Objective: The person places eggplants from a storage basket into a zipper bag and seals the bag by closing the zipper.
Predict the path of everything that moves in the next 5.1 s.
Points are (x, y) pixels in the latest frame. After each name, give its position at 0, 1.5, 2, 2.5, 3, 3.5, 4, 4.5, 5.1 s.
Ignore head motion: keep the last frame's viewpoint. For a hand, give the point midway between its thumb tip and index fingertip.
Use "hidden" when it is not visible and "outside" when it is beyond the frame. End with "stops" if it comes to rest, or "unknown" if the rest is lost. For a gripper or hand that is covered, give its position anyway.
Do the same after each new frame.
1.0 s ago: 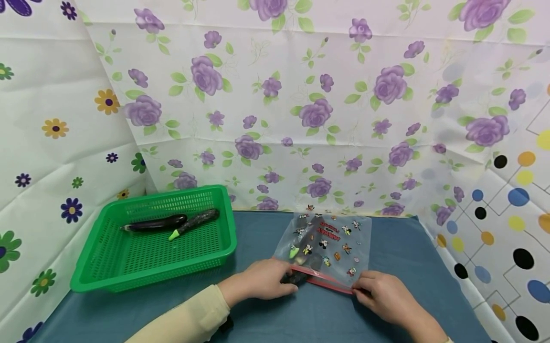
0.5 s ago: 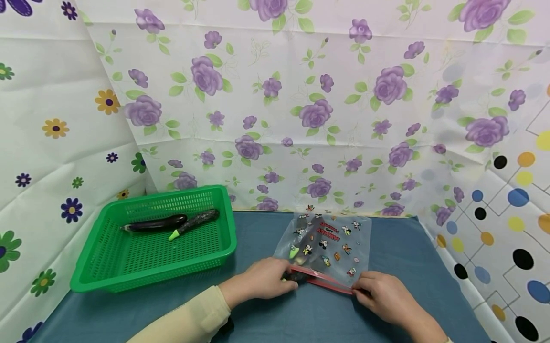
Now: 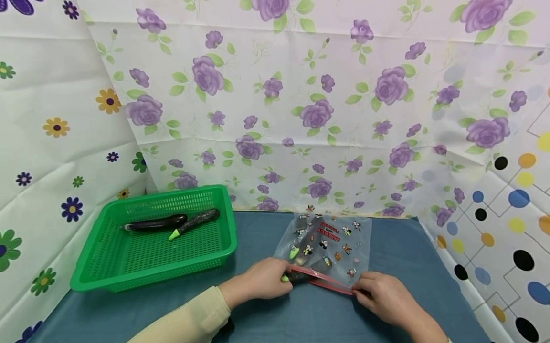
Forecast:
dark eggplant with bright green stem: (305, 268) (314, 262) (314, 260) (316, 257) (316, 255) stops
left hand: (285, 280) (286, 281) (287, 280) (291, 278) (293, 275) (294, 274) (293, 277) (294, 274) (296, 272)

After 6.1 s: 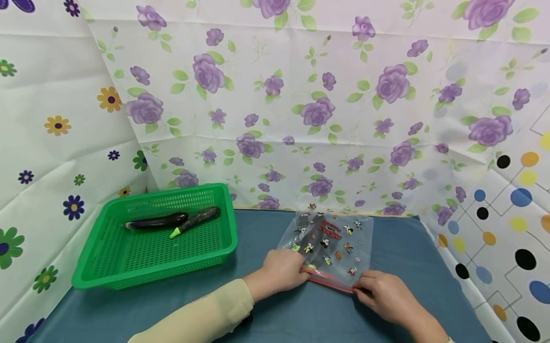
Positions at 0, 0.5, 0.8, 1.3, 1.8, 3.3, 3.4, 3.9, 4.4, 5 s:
left hand: (298, 271) (298, 268) (295, 262) (293, 246) (289, 232) (256, 209) (253, 206) (238, 196) (228, 192) (216, 190)

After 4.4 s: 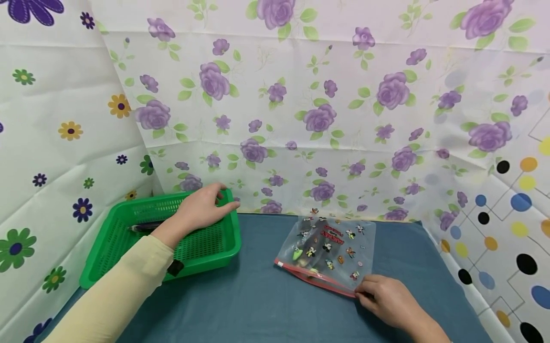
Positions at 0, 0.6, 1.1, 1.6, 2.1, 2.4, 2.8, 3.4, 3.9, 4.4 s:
left hand: (232, 195) (220, 194) (209, 198) (205, 202) (200, 216) (199, 223) (198, 227) (197, 235) stops

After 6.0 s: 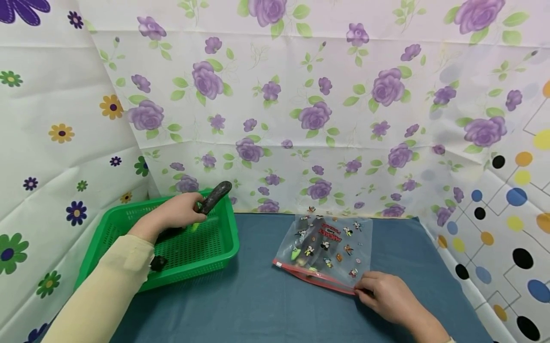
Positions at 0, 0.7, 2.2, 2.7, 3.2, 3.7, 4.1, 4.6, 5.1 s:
dark eggplant with bright green stem: (210, 202) (220, 202) (254, 219) (263, 227) (273, 240) (283, 254) (287, 266) (292, 275) (296, 280)
left hand: (206, 208) (217, 209) (248, 226) (256, 235) (266, 246) (275, 261) (279, 272) (286, 278) (288, 284)

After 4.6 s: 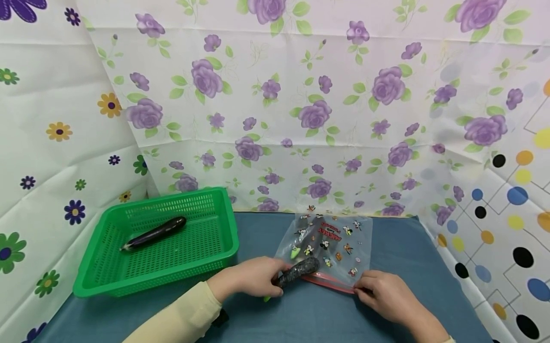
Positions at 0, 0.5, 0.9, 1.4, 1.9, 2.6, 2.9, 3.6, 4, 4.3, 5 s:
dark eggplant with bright green stem: (291, 274) (295, 280) (297, 284) (298, 289) (299, 291) (303, 288) (309, 283) (314, 278) (316, 274) (316, 271) (318, 268)
left hand: (285, 278) (287, 283) (287, 289) (287, 293) (289, 293) (291, 295) (299, 288) (299, 288) (300, 288) (300, 287) (296, 288)

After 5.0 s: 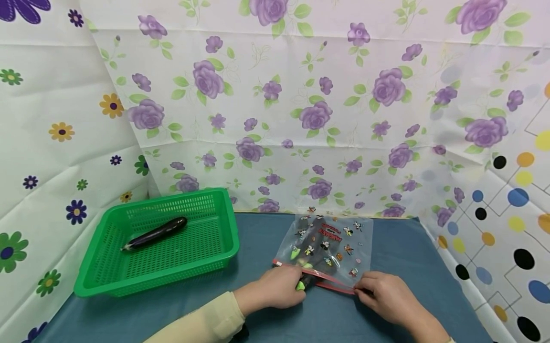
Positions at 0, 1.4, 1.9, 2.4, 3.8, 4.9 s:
dark eggplant with bright green stem: (319, 269) (327, 265) (329, 262) (330, 259) stops
left hand: (296, 289) (299, 292) (300, 292) (303, 289) (308, 285) (302, 271)

